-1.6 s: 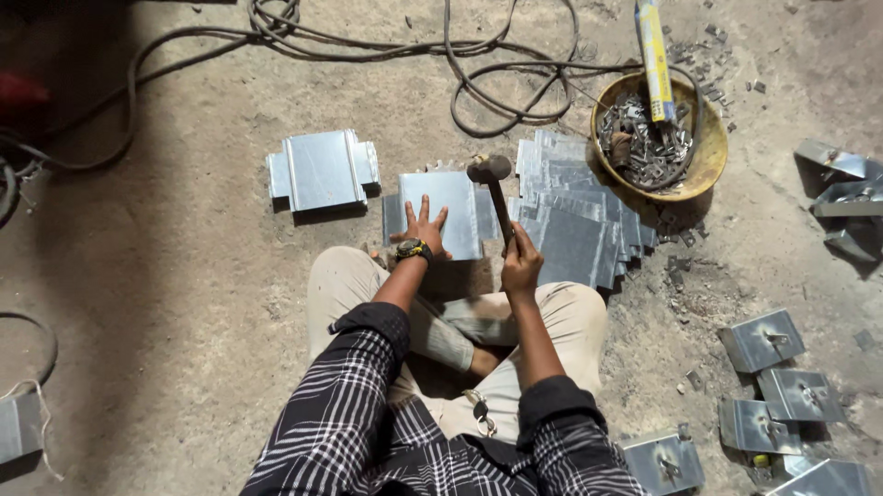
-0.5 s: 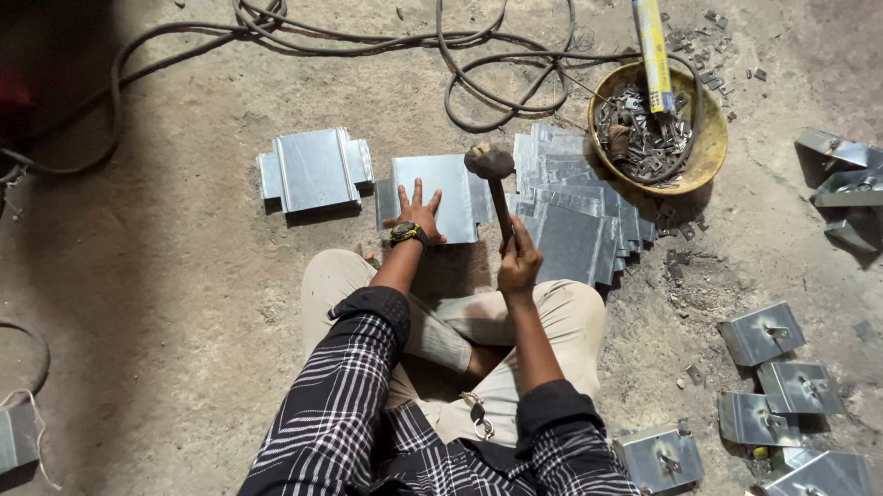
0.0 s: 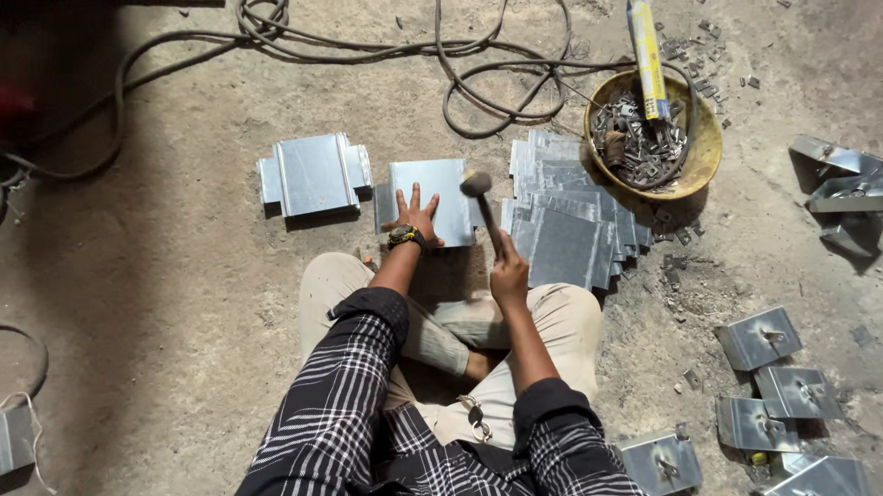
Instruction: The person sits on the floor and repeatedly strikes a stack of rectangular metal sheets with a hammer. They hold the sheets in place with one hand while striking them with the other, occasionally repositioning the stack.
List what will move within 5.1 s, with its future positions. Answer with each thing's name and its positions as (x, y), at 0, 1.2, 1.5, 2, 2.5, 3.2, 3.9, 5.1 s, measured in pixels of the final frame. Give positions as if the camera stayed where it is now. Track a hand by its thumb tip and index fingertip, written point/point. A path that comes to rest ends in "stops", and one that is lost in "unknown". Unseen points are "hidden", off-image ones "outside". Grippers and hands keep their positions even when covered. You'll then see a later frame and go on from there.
hammer with wooden handle: (487, 215) (512, 187) (494, 166) (485, 198) (483, 207) (481, 197) (497, 194) (498, 191)
flat metal sheet with side tabs: (430, 204) (431, 217) (430, 218) (429, 222) (432, 221) (430, 217) (417, 204) (413, 211)
left hand: (444, 246)/(438, 192) (442, 260)/(439, 204) (440, 263)/(438, 207) (440, 268)/(437, 211) (444, 266)/(441, 210) (442, 265)/(439, 209) (433, 250)/(423, 195) (426, 253)/(419, 197)
right hand: (503, 252)/(501, 224) (521, 223)/(524, 201) (500, 202)/(502, 181) (494, 225)/(495, 206) (496, 234)/(497, 211) (496, 237)/(497, 219) (506, 230)/(508, 205) (510, 234)/(507, 213)

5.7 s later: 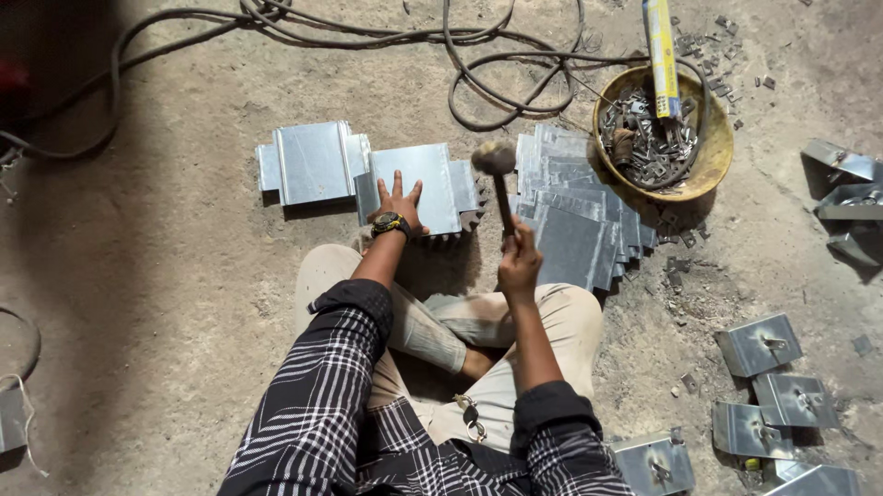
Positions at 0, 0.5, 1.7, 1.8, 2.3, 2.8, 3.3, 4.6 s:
hammer with wooden handle: (501, 194) (489, 221) (505, 213) (498, 213) (490, 217) (506, 202) (507, 191) (556, 186)
flat metal sheet with side tabs: (414, 192) (411, 191) (432, 208) (426, 209) (423, 213) (434, 213) (430, 208) (428, 198)
left hand: (427, 233)/(420, 179) (430, 234)/(420, 180) (432, 242)/(441, 254) (433, 242)/(442, 253) (450, 236)/(435, 200) (456, 248)/(435, 185) (447, 246)/(432, 181) (444, 232)/(423, 174)
right hand: (512, 236)/(508, 216) (508, 246)/(506, 228) (511, 242)/(519, 231) (504, 246)/(511, 233) (496, 249)/(503, 236) (508, 239)/(513, 225) (502, 225)/(508, 215) (528, 229)/(544, 216)

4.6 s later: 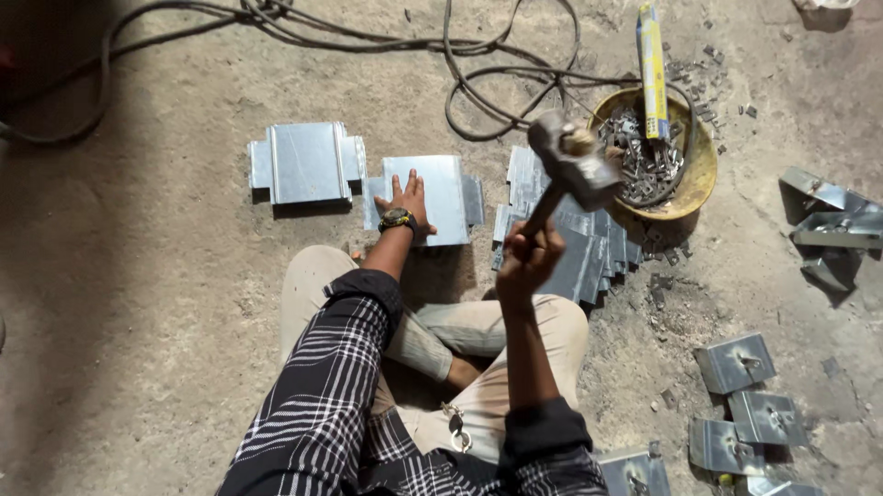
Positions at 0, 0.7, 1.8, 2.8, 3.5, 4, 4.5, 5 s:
hammer with wooden handle: (553, 194) (561, 173) (532, 180) (523, 200) (501, 203) (504, 209) (499, 216) (510, 209)
flat metal sheet with side tabs: (424, 201) (423, 195) (427, 191) (426, 186) (429, 179) (429, 179) (430, 178) (429, 170)
left hand: (438, 235)/(420, 177) (437, 228)/(430, 177) (436, 223)/(434, 174) (441, 220)/(436, 178) stops
right hand: (523, 236)/(540, 224) (536, 226)/(548, 211) (529, 238)/(540, 213) (526, 241)/(533, 219) (513, 246)/(515, 221) (514, 250)/(514, 227) (513, 256)/(514, 232) (516, 262)/(520, 235)

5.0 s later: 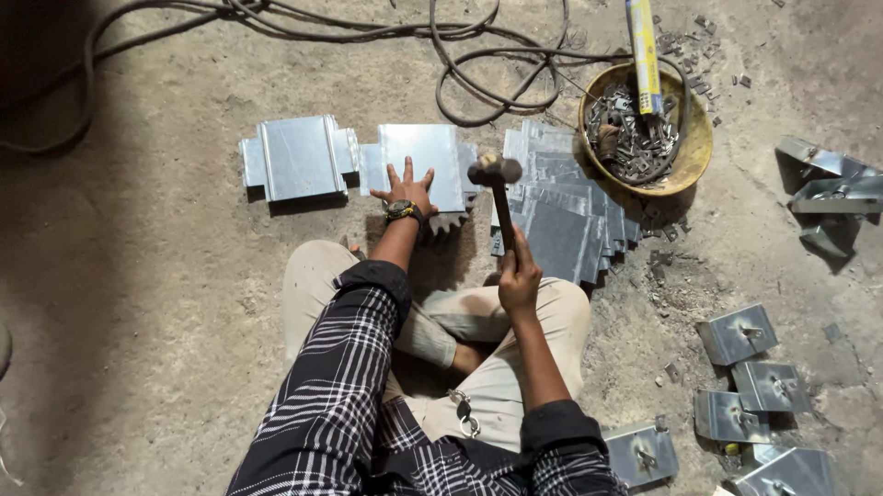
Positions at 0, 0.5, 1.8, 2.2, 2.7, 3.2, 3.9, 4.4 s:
hammer with wooden handle: (502, 205) (476, 237) (499, 180) (493, 190) (493, 188) (486, 200) (487, 215) (485, 210)
flat metal sheet with side tabs: (419, 168) (416, 178) (420, 222) (419, 222) (418, 217) (420, 218) (417, 210) (420, 209)
left hand: (437, 214)/(431, 171) (437, 219)/(431, 176) (434, 250)/(427, 193) (433, 249)/(427, 191) (431, 245)/(425, 188) (432, 244)/(426, 187) (428, 238)/(427, 181) (432, 235)/(426, 182)
right hand: (509, 257)/(513, 230) (494, 266)/(496, 256) (506, 229)/(508, 216) (503, 228)/(501, 217) (502, 237)/(501, 223) (497, 238)/(500, 225) (502, 246)/(500, 237) (499, 241)/(500, 233)

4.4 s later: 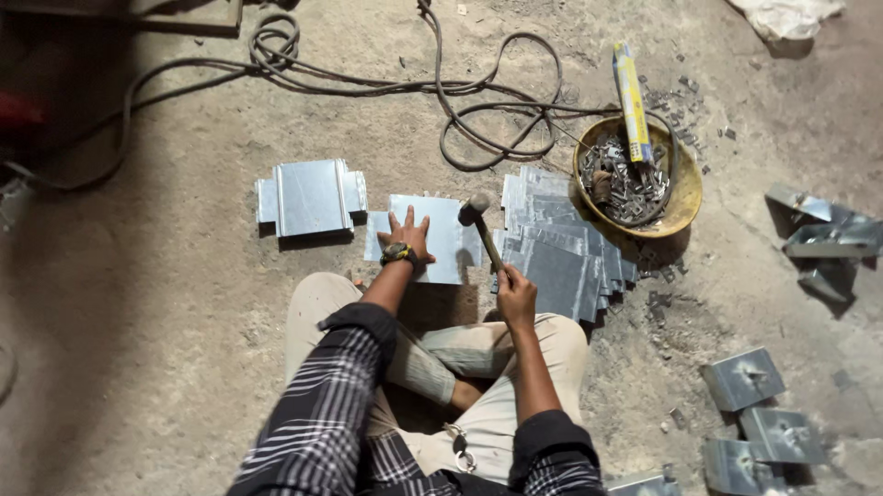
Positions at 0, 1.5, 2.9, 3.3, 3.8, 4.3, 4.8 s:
flat metal sheet with side tabs: (424, 238) (426, 219) (403, 234) (405, 242) (408, 235) (404, 232) (406, 226)
left hand: (436, 263)/(429, 212) (441, 262)/(432, 212) (419, 279)/(408, 228) (415, 287)/(410, 235) (419, 277)/(413, 228) (415, 274)/(409, 226) (416, 268)/(410, 220)

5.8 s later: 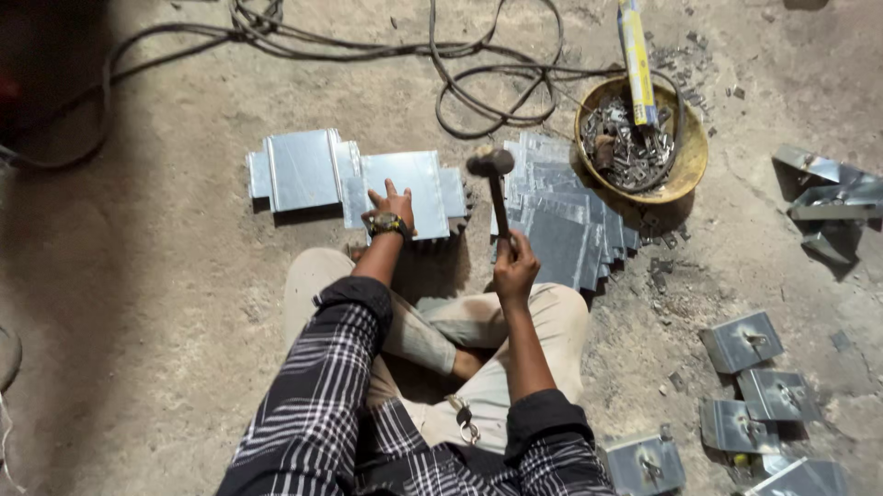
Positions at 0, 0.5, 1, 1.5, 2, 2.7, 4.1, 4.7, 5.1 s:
hammer with wooden handle: (498, 200) (500, 192) (496, 214) (489, 225) (490, 220) (494, 182) (498, 200) (491, 218) (495, 208)
flat metal sheet with side tabs: (403, 196) (402, 193) (403, 196) (403, 196) (403, 199) (403, 209) (406, 205) (407, 206) (423, 212)
left hand: (416, 237)/(409, 189) (416, 235)/(409, 186) (417, 234)/(408, 185) (418, 235)/(409, 186) (417, 240)/(409, 192) (417, 251)/(410, 201) (418, 245)/(411, 196) (419, 242)/(409, 196) (397, 221)/(359, 198)

